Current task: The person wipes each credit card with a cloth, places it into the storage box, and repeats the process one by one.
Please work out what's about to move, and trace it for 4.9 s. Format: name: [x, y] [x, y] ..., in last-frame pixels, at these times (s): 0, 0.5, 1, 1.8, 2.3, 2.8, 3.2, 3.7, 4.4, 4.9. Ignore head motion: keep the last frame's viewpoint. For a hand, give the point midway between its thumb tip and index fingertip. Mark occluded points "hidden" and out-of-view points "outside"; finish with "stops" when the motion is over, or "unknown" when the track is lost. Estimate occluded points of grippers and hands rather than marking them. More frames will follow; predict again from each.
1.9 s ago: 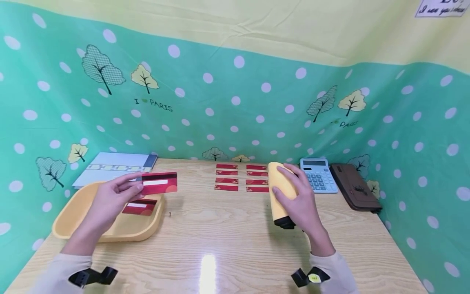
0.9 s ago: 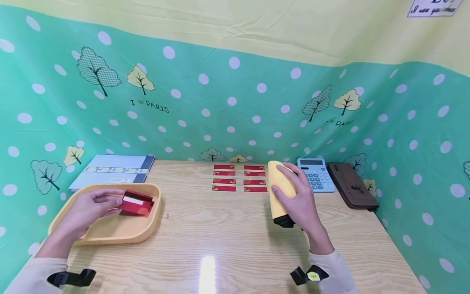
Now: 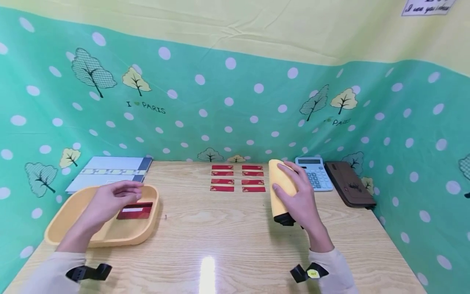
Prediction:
folded yellow cloth: [282, 193] [282, 192] [285, 191] [287, 190] [285, 190] [286, 190] [286, 190] [282, 192] [275, 196] [268, 199]
red credit card: [222, 185] [222, 185] [222, 185] [222, 185] [223, 185] [222, 185] [220, 183] [226, 176] [233, 181] [236, 182]
left hand: [137, 191] [195, 181] [214, 178] [213, 184] [212, 186] [211, 186] [209, 184] [213, 178] [218, 178] [222, 181]
right hand: [274, 176] [274, 176] [277, 174] [279, 173] [277, 173] [278, 173] [278, 174] [273, 176] [265, 181] [258, 185]

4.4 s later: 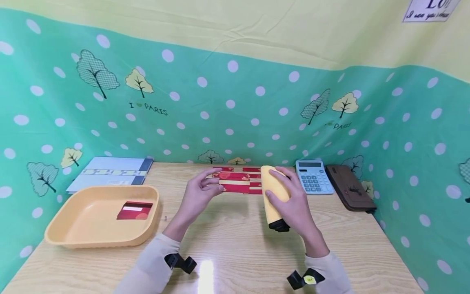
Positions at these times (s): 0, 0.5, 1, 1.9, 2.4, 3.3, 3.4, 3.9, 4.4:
folded yellow cloth: [275, 198] [269, 201] [267, 201] [253, 210] [257, 206] [271, 198] [272, 198] stops
red credit card: [234, 182] [238, 183] [242, 184] [235, 188] [238, 189] [241, 183] [241, 182] [238, 177] [235, 171]
left hand: [219, 179] [223, 182] [227, 184] [234, 188] [233, 188] [224, 182] [223, 180] [222, 180] [218, 179]
right hand: [266, 183] [259, 186] [257, 187] [242, 197] [246, 193] [263, 184] [265, 184] stops

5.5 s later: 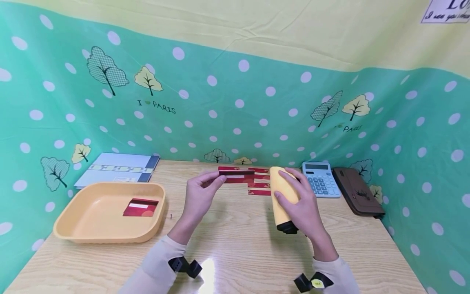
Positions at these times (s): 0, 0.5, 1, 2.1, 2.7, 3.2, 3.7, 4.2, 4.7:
folded yellow cloth: [283, 200] [283, 200] [280, 201] [270, 206] [259, 213] [260, 214] [272, 206] [282, 203] [284, 202]
red credit card: [237, 176] [238, 179] [241, 181] [246, 188] [241, 194] [242, 194] [248, 190] [250, 187] [227, 184]
left hand: [221, 176] [222, 177] [225, 180] [234, 185] [240, 188] [239, 189] [236, 188] [231, 183] [208, 180]
right hand: [276, 183] [275, 184] [272, 186] [260, 192] [247, 201] [248, 200] [262, 191] [274, 186] [276, 185]

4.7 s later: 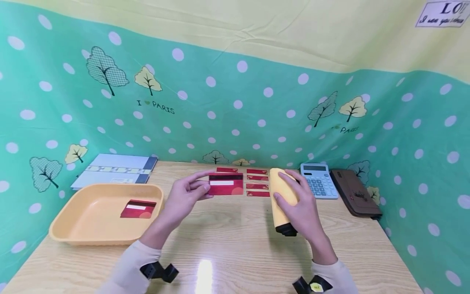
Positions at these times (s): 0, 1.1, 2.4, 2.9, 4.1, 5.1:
folded yellow cloth: [283, 202] [286, 201] [287, 199] [292, 198] [299, 196] [300, 195]
red credit card: [226, 184] [144, 194] [141, 207] stops
left hand: [207, 179] [124, 188] [124, 200] [150, 191] [234, 185] [248, 189]
right hand: [275, 185] [278, 184] [279, 182] [285, 181] [292, 178] [294, 177]

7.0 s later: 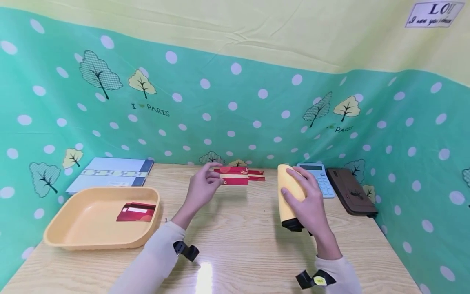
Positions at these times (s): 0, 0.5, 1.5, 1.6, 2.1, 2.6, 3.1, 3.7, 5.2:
folded yellow cloth: [290, 198] [273, 197] [264, 201] [263, 202] [255, 206] [249, 211] [253, 207] [268, 199] [274, 197]
red credit card: [234, 176] [229, 179] [237, 182] [236, 183] [235, 188] [232, 190] [235, 188] [240, 182] [231, 174]
left hand: [220, 174] [214, 179] [221, 181] [221, 181] [227, 187] [230, 188] [230, 188] [223, 182] [213, 176]
right hand: [283, 180] [264, 183] [253, 188] [253, 188] [245, 193] [237, 198] [241, 194] [258, 184] [265, 182]

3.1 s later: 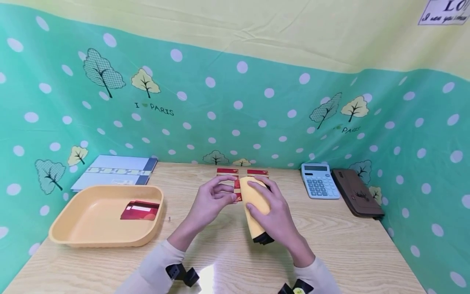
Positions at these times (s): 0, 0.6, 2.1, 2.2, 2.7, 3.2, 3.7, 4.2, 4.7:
folded yellow cloth: [256, 209] [272, 201] [278, 199] [278, 199] [278, 200] [279, 199] [279, 199] [279, 199] [275, 202]
red credit card: [238, 190] [244, 185] [235, 176] [235, 176] [234, 178] [233, 181] [233, 180] [234, 180] [238, 184]
left hand: [233, 189] [226, 183] [217, 177] [216, 176] [216, 178] [215, 178] [216, 178] [216, 176] [222, 180]
right hand: [245, 195] [262, 186] [269, 184] [269, 184] [269, 184] [270, 183] [271, 183] [271, 183] [265, 187]

